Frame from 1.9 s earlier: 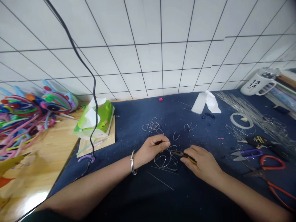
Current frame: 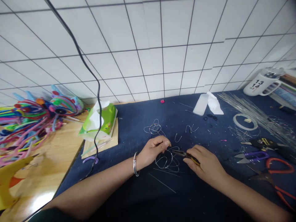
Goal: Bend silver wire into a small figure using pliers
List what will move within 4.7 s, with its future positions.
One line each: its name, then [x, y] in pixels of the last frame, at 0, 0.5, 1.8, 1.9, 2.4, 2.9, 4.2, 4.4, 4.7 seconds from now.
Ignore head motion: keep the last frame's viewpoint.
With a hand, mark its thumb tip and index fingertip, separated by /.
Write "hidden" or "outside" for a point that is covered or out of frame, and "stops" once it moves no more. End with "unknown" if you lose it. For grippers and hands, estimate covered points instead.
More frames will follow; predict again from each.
looped silver wire figure: [167, 159] [168, 161] [169, 161] [169, 160] [170, 159] [171, 159] [175, 163] stops
left hand: [169, 143]/[171, 147] [170, 145]/[172, 149] [170, 147]/[172, 151] [169, 147]/[172, 150] [170, 148]/[173, 150] [169, 149]/[173, 149] [170, 154]/[173, 154] [170, 154]/[174, 154] [169, 151]/[172, 152]
right hand: [187, 160]/[188, 156] [186, 162]/[187, 157] [186, 161]/[187, 159] [187, 160]/[188, 157] [186, 160]/[187, 157] [186, 161]/[187, 157] [188, 162]/[190, 160] stops

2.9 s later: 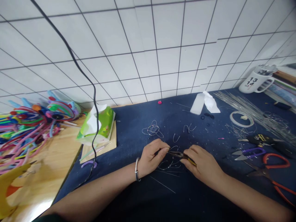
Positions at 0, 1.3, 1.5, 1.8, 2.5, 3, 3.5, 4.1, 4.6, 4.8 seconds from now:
looped silver wire figure: [168, 159] [173, 163] [173, 163] [172, 162] [172, 162] [173, 163] [173, 162] [173, 163] [172, 161] [172, 160]
left hand: [166, 150]/[170, 149] [168, 154]/[171, 154] [167, 154]/[171, 154] [166, 151]/[170, 152] [167, 153]/[171, 153] [168, 157]/[173, 155] [167, 157]/[172, 156] [168, 155]/[171, 156] [167, 150]/[169, 152] [167, 148]/[169, 150]
right hand: [184, 160]/[185, 157] [186, 161]/[188, 159] [186, 162]/[189, 160] [187, 161]/[188, 160] [186, 162]/[187, 159] [187, 163]/[188, 161] [187, 164]/[189, 162] [187, 164]/[190, 163] [187, 162]/[190, 162] [188, 161]/[191, 160]

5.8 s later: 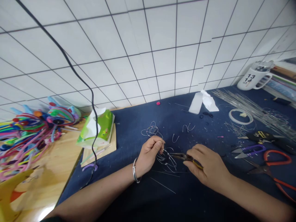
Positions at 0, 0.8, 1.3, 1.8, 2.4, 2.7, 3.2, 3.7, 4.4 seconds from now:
yellow-handled pliers: [187, 157] [182, 157] [188, 151] [188, 149] [186, 144] [184, 143] [195, 147] [207, 149] [202, 127]
looped silver wire figure: [166, 158] [170, 160] [174, 157] [175, 159] [173, 156] stops
small U-shaped wire piece: [175, 139] [175, 139] [175, 139] [175, 139] [175, 139] [175, 141] [183, 148] [191, 153] [191, 153]
left hand: [161, 142]/[164, 144] [163, 143]/[165, 148] [166, 148]/[170, 147] [171, 153]/[170, 146] [167, 148]/[166, 146] stops
right hand: [189, 163]/[188, 158] [182, 162]/[182, 160] [186, 156]/[185, 158] [185, 154]/[185, 157] [189, 148]/[192, 145] [187, 146]/[190, 145] [199, 151]/[201, 148] [211, 152]/[213, 150] [205, 129]/[207, 125]

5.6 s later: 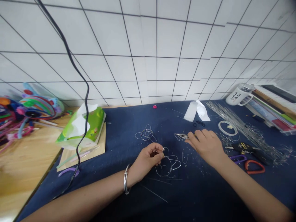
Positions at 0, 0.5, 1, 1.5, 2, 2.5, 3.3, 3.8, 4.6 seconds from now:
yellow-handled pliers: [185, 138] [174, 148] [174, 148] [175, 149] [177, 148] [182, 153] [186, 149] [185, 154] [182, 155]
looped silver wire figure: [167, 163] [161, 169] [158, 167] [158, 166] [157, 165] [160, 169] [164, 158] [167, 159] [169, 163]
small U-shaped wire piece: [177, 136] [164, 147] [165, 146] [166, 145] [165, 144] [169, 153] [171, 145] [170, 149] [169, 149]
left hand: [164, 154]/[164, 152] [164, 150]/[164, 155] [163, 148]/[163, 150] [162, 148]/[162, 148] [160, 147]/[160, 148] [165, 155]/[167, 159] [159, 146]/[164, 146] [162, 150]/[163, 151] [166, 156]/[165, 155]
right hand: [190, 141]/[191, 135] [182, 151]/[177, 145] [183, 150]/[177, 146] [180, 154]/[178, 146] [184, 152]/[181, 145] [188, 155]/[187, 150] [187, 154]/[187, 148] [186, 159]/[185, 153] [182, 158]/[181, 156]

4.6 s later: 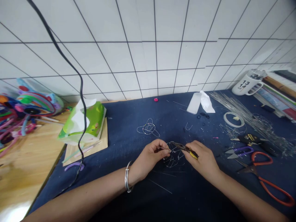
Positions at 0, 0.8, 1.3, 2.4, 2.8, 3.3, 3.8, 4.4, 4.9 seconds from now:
yellow-handled pliers: [186, 149] [186, 148] [184, 150] [183, 150] [184, 149] [189, 147] [185, 151] [181, 152] [181, 153]

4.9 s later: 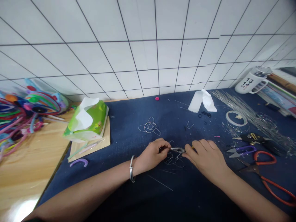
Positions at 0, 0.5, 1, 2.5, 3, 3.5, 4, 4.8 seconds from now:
yellow-handled pliers: [182, 150] [183, 152] [191, 149] [188, 153] [187, 154] [187, 154] [187, 152] [184, 155]
left hand: [168, 149]/[173, 151] [168, 149]/[173, 151] [166, 146]/[170, 149] [169, 153]/[173, 156] [170, 153]/[174, 156] [167, 153]/[172, 154] [168, 153]/[173, 153] [169, 155]/[173, 156]
right hand: [187, 154]/[188, 148] [187, 154]/[191, 151] [194, 152]/[195, 147] [193, 155]/[192, 150] [193, 156]/[191, 149] [195, 155]/[192, 149] [199, 152]/[191, 147] [195, 154]/[188, 149]

